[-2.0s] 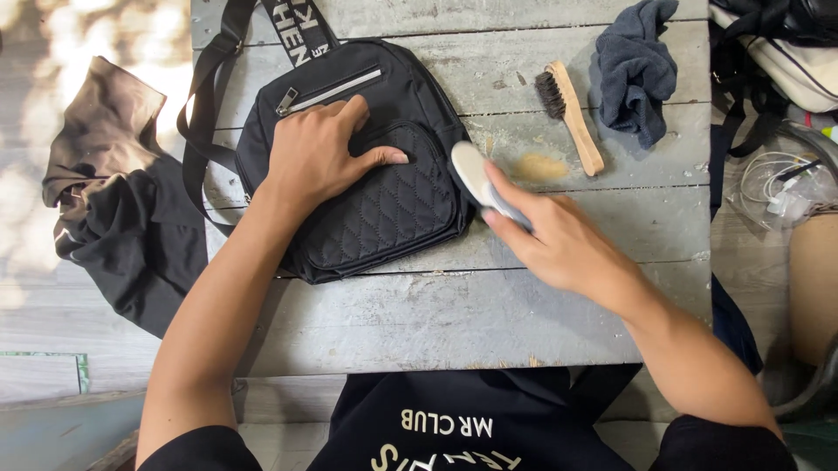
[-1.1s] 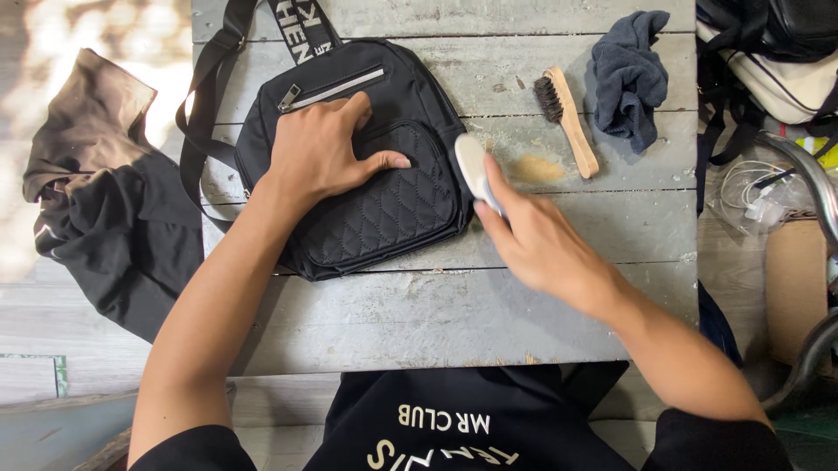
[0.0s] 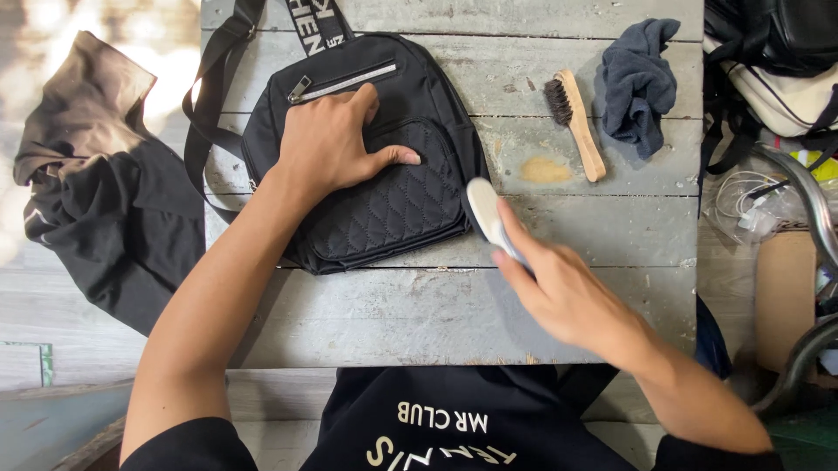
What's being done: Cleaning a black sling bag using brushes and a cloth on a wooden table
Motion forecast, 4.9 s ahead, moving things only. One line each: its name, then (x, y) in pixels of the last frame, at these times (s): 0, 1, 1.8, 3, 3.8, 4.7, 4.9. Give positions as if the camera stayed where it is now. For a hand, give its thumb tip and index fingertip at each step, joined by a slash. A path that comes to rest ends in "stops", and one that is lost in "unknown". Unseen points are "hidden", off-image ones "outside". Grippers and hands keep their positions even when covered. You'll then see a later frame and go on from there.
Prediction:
white plastic brush: (498, 225) (561, 127) (569, 138) stops
blue-gray cloth: (636, 85) (636, 85) (620, 62) (551, 180) (482, 140) (526, 116) (744, 60)
left hand: (421, 157)/(362, 120) (429, 126)/(365, 120) (426, 123)/(360, 117) (427, 125)/(367, 114) (442, 145)/(373, 115) (437, 132)/(373, 119) (423, 113)/(367, 114)
right hand: (499, 258)/(500, 198) (547, 164)/(541, 131) (605, 79)/(627, 36) (552, 169)/(547, 133) (480, 155)/(471, 122) (536, 122)/(531, 76) (744, 63)/(788, 6)

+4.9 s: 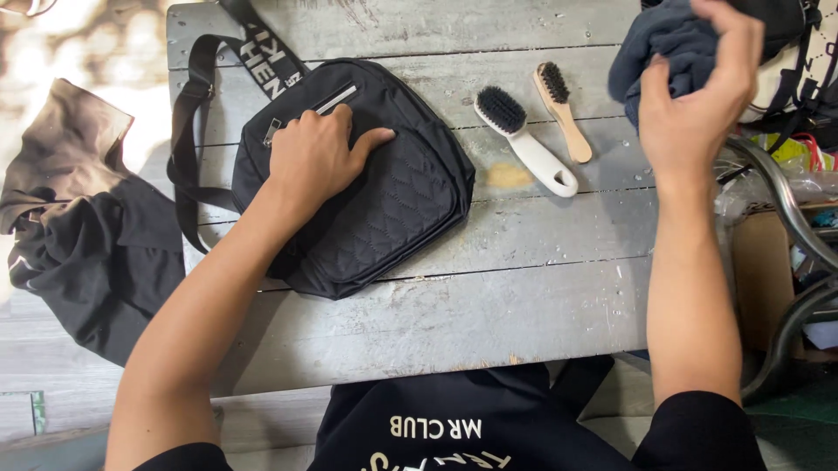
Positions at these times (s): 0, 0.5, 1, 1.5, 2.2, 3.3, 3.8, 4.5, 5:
black quilted sling bag: (354, 177) (358, 164) (362, 140) (356, 137) (346, 138) stops
white plastic brush: (526, 141) (526, 141) (523, 141) (529, 118) (444, 206) (440, 215) (463, 195) (461, 197) (470, 183)
blue-gray cloth: (668, 59) (608, 87) stops
left hand: (388, 131)/(336, 136) (344, 106)/(324, 140) (375, 101)/(328, 43) (362, 99)/(291, 59) (402, 137)/(387, 84) stops
right hand: (668, 62)/(695, 9) (526, 145)/(553, 132) (521, 167)/(547, 150) (539, 139)/(535, 99) (452, 229)/(442, 196) (454, 234)/(435, 207) (479, 205)/(458, 182) (475, 209)/(454, 187) (482, 202)/(467, 176)

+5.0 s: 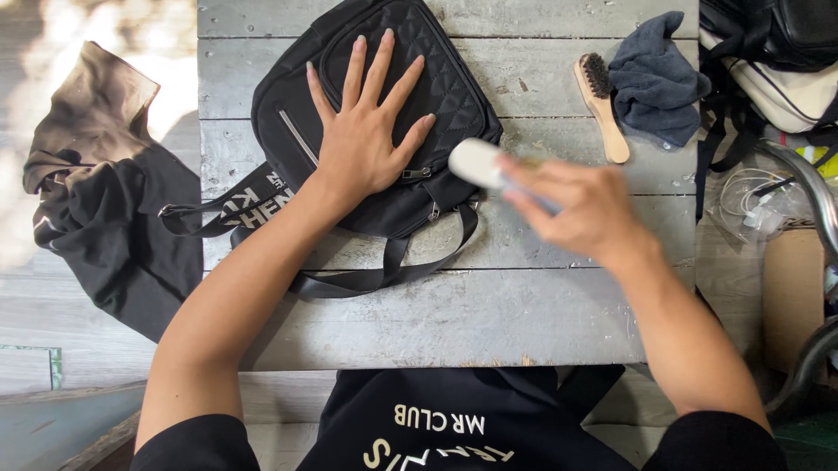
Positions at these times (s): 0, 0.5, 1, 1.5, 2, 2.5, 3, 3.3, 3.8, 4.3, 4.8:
white plastic brush: (500, 174) (455, 220) (497, 177) (487, 189) (473, 209) (524, 158) (492, 182) (514, 162) (499, 174) (461, 212) (487, 186)
right hand: (510, 195)/(497, 166) (469, 236)/(448, 208) (505, 195)/(493, 168) (496, 207)/(481, 179) (484, 223)/(464, 199) (530, 174)/(522, 146) (500, 196)/(486, 165) (521, 181)/(511, 151) (507, 194)/(495, 162) (472, 227)/(455, 198) (495, 199)/(481, 167)

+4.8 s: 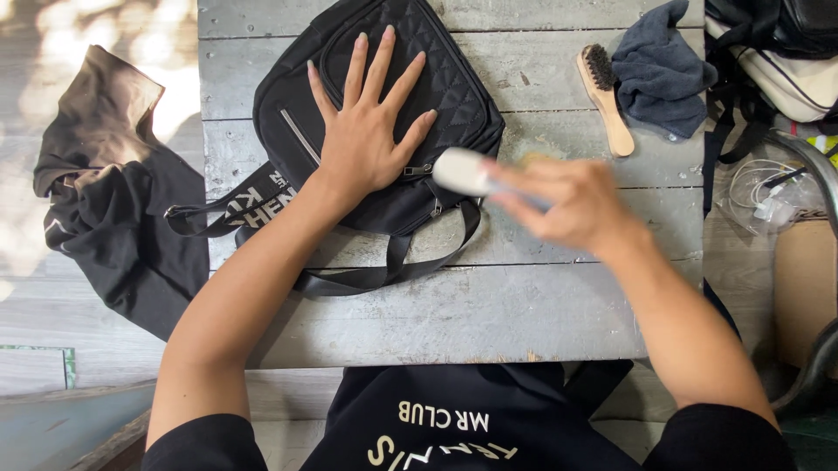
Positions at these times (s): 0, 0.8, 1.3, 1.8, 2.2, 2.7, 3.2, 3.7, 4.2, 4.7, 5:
white plastic brush: (487, 182) (529, 143) (573, 93) (571, 106) stops
blue-gray cloth: (663, 72) (663, 72) (663, 72) (651, 54) (540, 140) (438, 206) (465, 173) (464, 172) (448, 201) (594, 112) (657, 49)
left hand: (433, 114)/(423, 54) (436, 115)/(426, 58) (436, 115)/(424, 59) (435, 114)/(422, 59) (433, 114)/(421, 57) (435, 116)/(422, 56) (438, 121)/(423, 57) (441, 120)/(426, 55) (444, 122)/(429, 56) (446, 121)/(431, 56) (413, 103)/(380, 39)
right hand: (496, 194)/(481, 163) (531, 165)/(528, 125) (550, 122)/(550, 86) (634, 75)/(677, 8) (534, 155)/(523, 125) (446, 221)/(428, 222) (492, 166)/(466, 172) (490, 174)/(458, 176) (465, 210)/(440, 211) (611, 131)/(596, 98) (643, 71)/(650, 37)

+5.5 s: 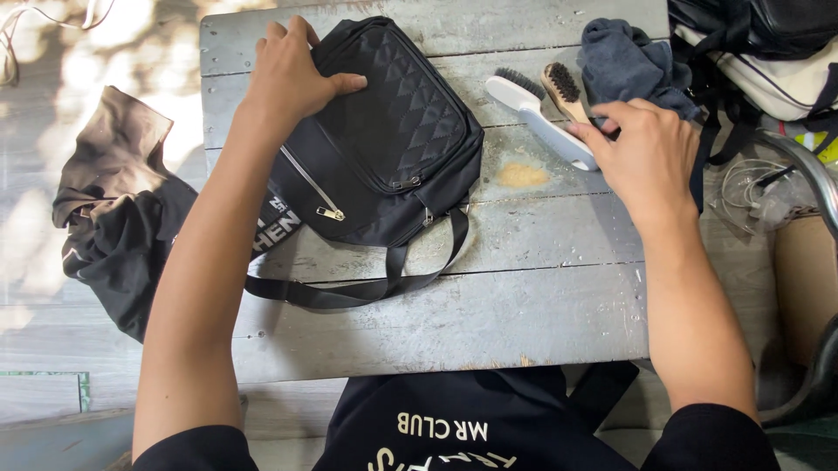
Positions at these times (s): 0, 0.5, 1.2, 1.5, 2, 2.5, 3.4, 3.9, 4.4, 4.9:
black quilted sling bag: (373, 133) (384, 157) (393, 172) (391, 176) (399, 191) (403, 200) (402, 202) (401, 198) stops
white plastic brush: (538, 119) (538, 119) (528, 132) (536, 118) (552, 105) stops
wooden brush: (571, 103) (578, 110) (557, 101) (555, 94) (532, 110) (476, 137) (464, 167) (454, 156) (397, 219) (378, 135)
left hand: (363, 81)/(312, 45) (348, 131)/(282, 88) (394, 111)/(373, 69) (394, 117)/(370, 75) (377, 125)/(380, 96) (388, 135)/(394, 104) (387, 135)/(394, 104) (363, 111)/(370, 98) (350, 107)/(361, 98) (335, 98)/(349, 84)
right hand: (572, 125)/(592, 111) (579, 132)/(597, 119) (522, 155)/(569, 137) (548, 134)/(570, 123) (539, 137)/(548, 125) (521, 144)/(482, 130) (493, 173)/(467, 152) (472, 173)/(457, 144) (421, 224)/(387, 206) (405, 149)/(382, 114)

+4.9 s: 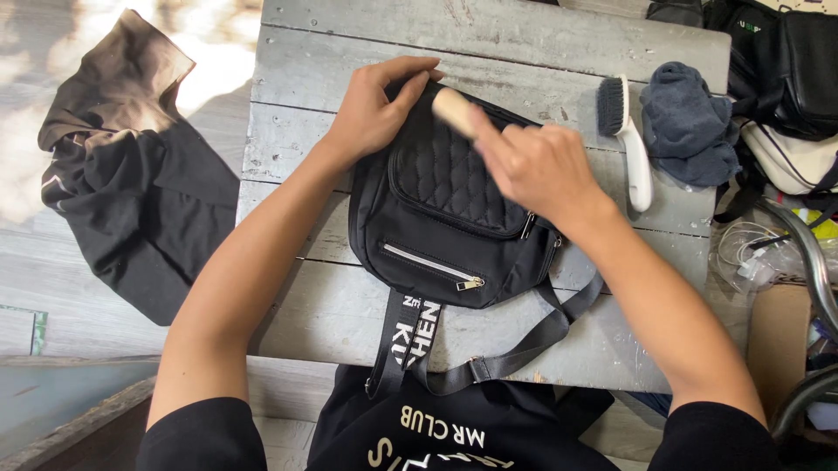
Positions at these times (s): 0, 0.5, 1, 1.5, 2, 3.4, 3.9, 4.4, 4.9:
wooden brush: (471, 126) (433, 158) (461, 128) (447, 209) (530, 155) (467, 203) (563, 159) (596, 131) (590, 143)
left hand: (424, 77)/(440, 66) (419, 69)/(437, 57) (417, 70)/(436, 60) (440, 84)/(442, 65) (442, 82)/(441, 76) (448, 92)/(442, 76) stops
right hand: (480, 145)/(469, 104) (448, 175)/(422, 145) (471, 146)/(457, 111) (461, 227)/(437, 196) (543, 172)/(527, 135) (483, 219)/(455, 188) (569, 176)/(552, 145) (596, 144)/(605, 113) (673, 108)/(687, 104)

